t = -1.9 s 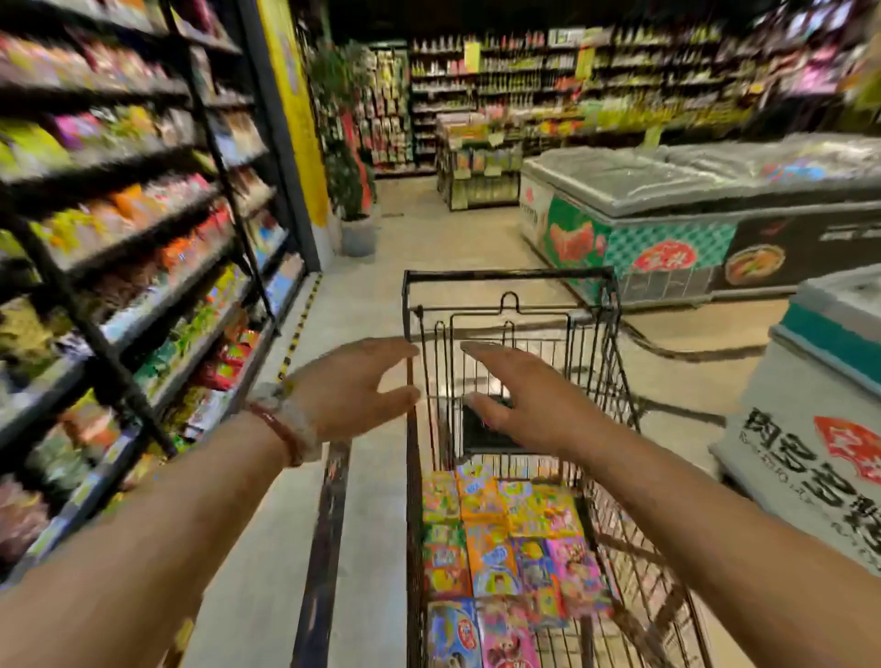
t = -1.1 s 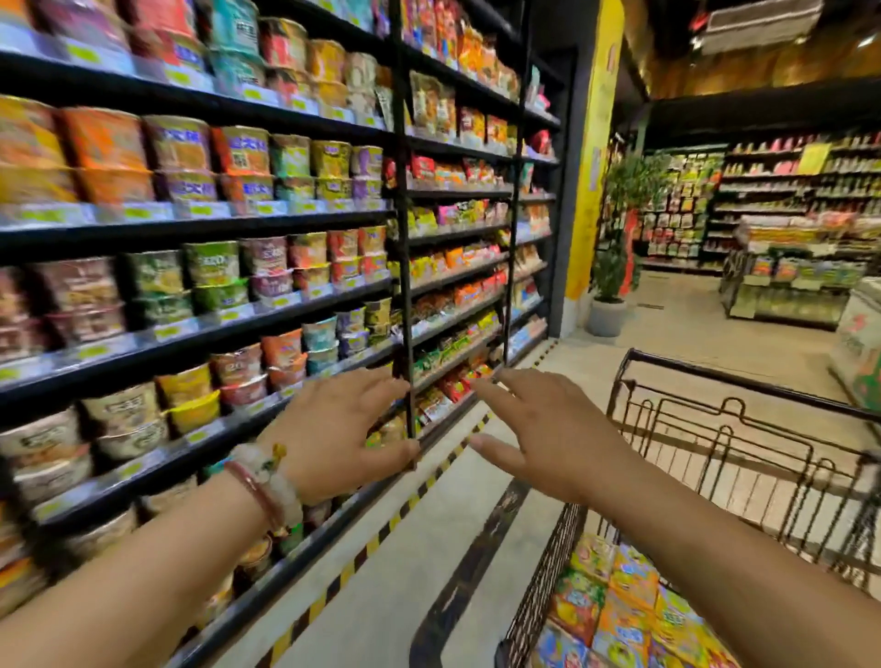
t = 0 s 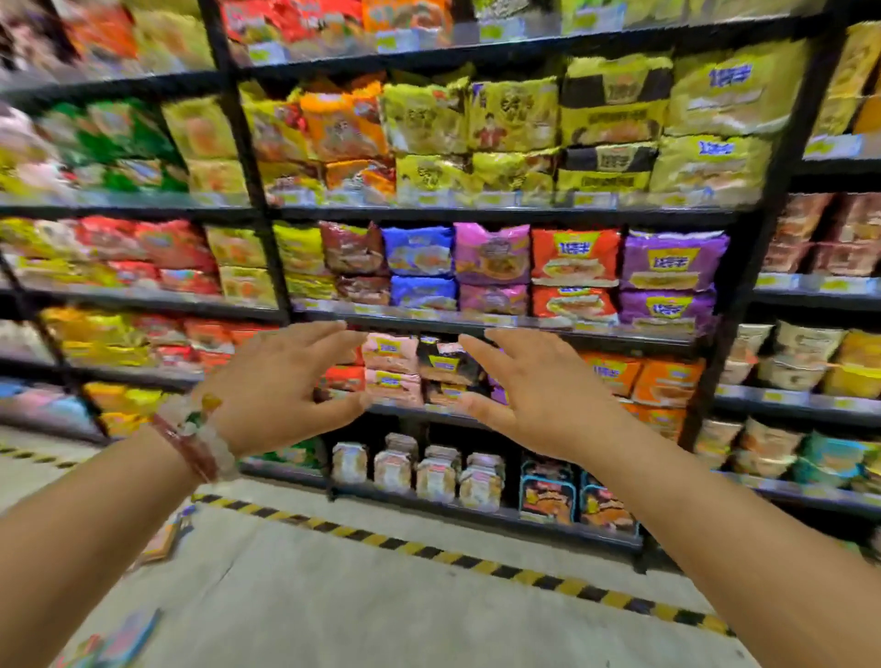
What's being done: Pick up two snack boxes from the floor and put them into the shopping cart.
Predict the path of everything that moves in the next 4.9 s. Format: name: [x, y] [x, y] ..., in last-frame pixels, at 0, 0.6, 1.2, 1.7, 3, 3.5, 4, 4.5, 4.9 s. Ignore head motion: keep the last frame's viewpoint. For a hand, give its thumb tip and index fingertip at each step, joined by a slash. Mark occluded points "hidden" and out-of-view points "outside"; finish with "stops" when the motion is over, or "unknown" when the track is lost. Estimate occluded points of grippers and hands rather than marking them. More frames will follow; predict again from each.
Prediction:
yellow-green snack box: hidden [57, 591] [57, 591] [57, 591] [57, 591] [62, 588] [58, 591] [47, 552] [3, 459]
orange SpongeBob snack box: hidden [155, 541] [155, 541] [155, 541] [155, 541] [149, 545] [117, 538] [103, 514] [48, 428]
left hand: [377, 398]/[377, 326] [108, 340]/[88, 317] [1, 333]/outside outside [69, 577]/[40, 568] [54, 591]/[53, 578] [58, 589]/[48, 586] [41, 545]/[42, 544] outside
right hand: [450, 391]/[453, 325] [199, 325]/[184, 291] [88, 311]/[72, 301] [18, 295]/[16, 300] [151, 537]/[134, 546] [148, 538]/[133, 548] [113, 539]/[108, 537] [102, 514]/[102, 516] [44, 428]/[48, 435]

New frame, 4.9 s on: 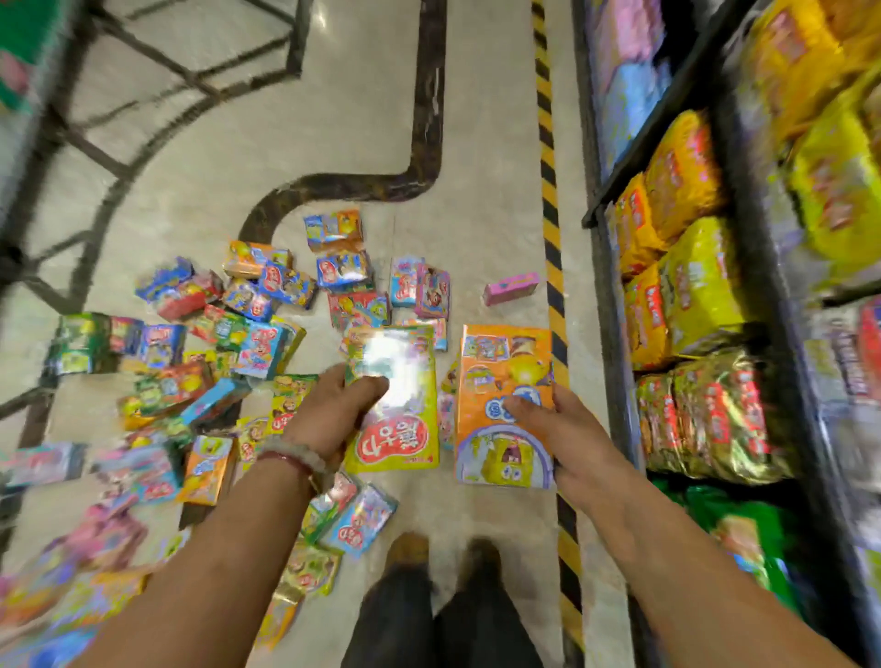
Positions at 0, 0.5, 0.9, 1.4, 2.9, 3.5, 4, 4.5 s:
yellow-green snack box: [392, 398] [314, 379] hidden hidden hidden hidden hidden hidden
left hand: [389, 379]/[388, 377] [220, 337]/[247, 345] unknown
right hand: [501, 400]/[501, 384] outside/[867, 591] unknown

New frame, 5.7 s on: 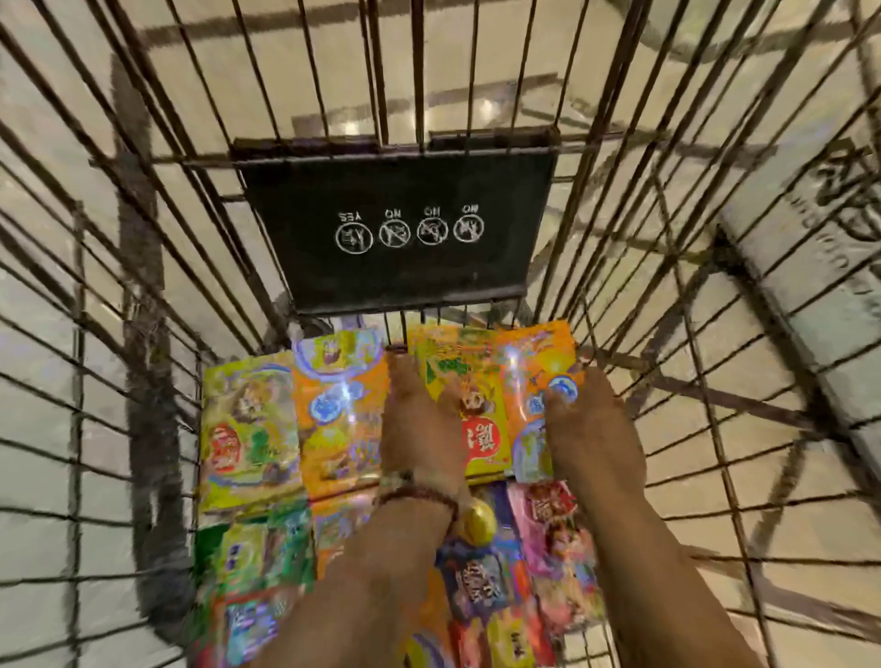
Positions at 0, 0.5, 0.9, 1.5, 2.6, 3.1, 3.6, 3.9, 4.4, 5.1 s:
yellow-green snack box: [465, 402] [442, 398] [466, 436] [466, 436] hidden hidden hidden hidden hidden hidden
left hand: [444, 376]/[401, 348] [463, 407]/[456, 363] [470, 379]/[455, 309] unknown
right hand: [553, 384]/[573, 373] [502, 377]/[511, 348] [506, 374]/[514, 289] unknown

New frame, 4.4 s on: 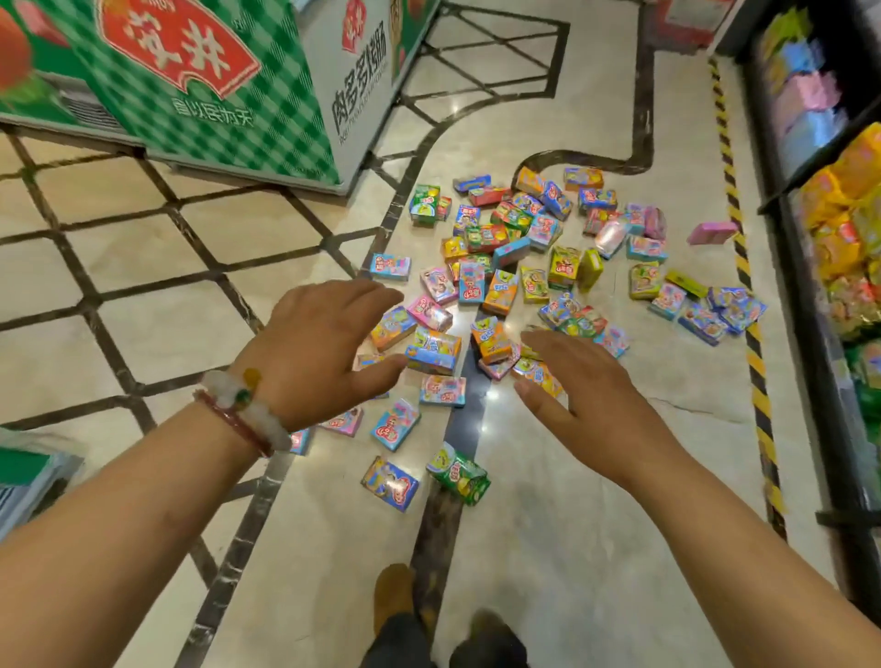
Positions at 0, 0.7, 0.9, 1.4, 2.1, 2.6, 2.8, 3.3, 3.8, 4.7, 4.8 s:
dark blue snack box: [391, 483] [391, 483] [396, 488] [393, 472] [383, 326] [395, 252] [488, 339] hidden hidden hidden hidden
green SpongeBob snack box: [458, 474] [458, 474] [454, 474] [451, 458] [491, 347] [585, 371] [682, 547] hidden hidden hidden hidden
left hand: [404, 351]/[393, 295] [400, 473]/[400, 448] [392, 493]/[406, 462] [401, 478]/[392, 456] [396, 304]/[396, 309] [441, 199]/[443, 222] [595, 306]/[563, 293] unknown
right hand: [510, 373]/[520, 331] [452, 464]/[457, 447] [444, 476]/[450, 455] [443, 449]/[441, 449] [493, 320]/[487, 321] [602, 323]/[576, 322] [735, 525]/[679, 497] unknown

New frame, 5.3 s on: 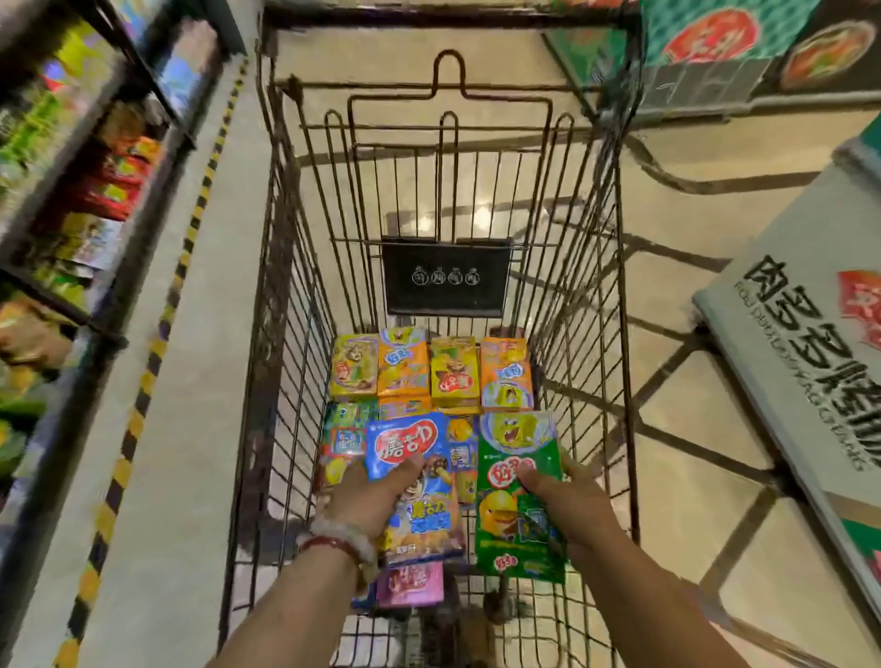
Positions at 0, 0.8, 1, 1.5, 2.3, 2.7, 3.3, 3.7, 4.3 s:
dark blue snack box: [414, 486] [462, 444] [464, 443] [466, 450] [461, 443] [463, 450] [463, 450] [463, 450] hidden
green SpongeBob snack box: [520, 493] [509, 453] [510, 453] [516, 455] [512, 446] [520, 458] [520, 458] [520, 458] hidden
left hand: [426, 444]/[404, 453] [458, 428]/[431, 404] [453, 431]/[430, 412] [463, 487]/[452, 453] [465, 455]/[465, 426] [417, 383]/[412, 343] unknown
right hand: [511, 463]/[517, 463] [517, 441]/[540, 427] [519, 444]/[537, 424] [515, 460]/[529, 444] [506, 448]/[518, 443] [484, 400]/[488, 368] unknown

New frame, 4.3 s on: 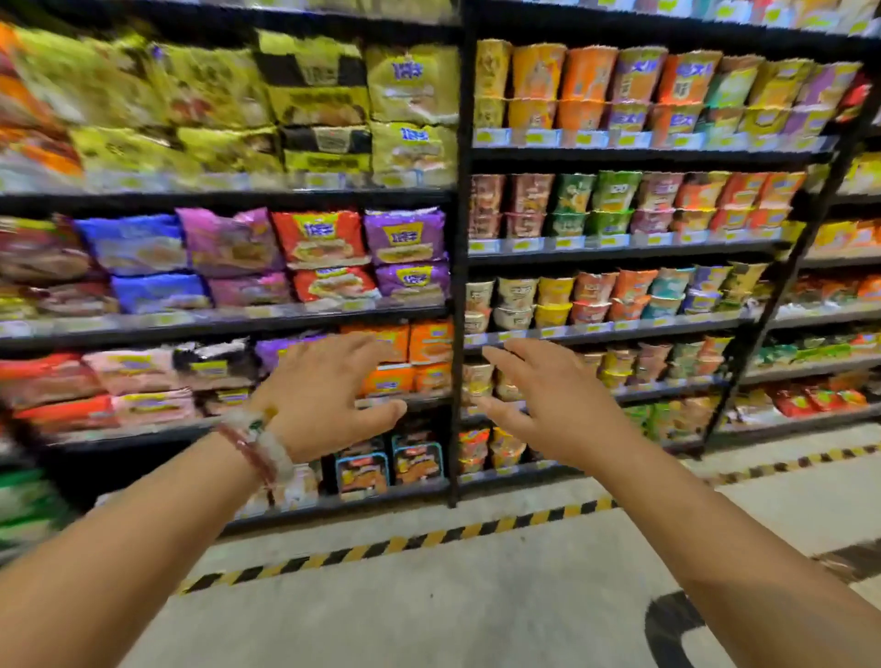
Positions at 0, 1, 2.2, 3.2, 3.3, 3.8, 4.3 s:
left hand: [405, 402]/[397, 339] outside outside outside outside outside outside
right hand: [469, 391]/[475, 335] outside outside outside outside outside outside

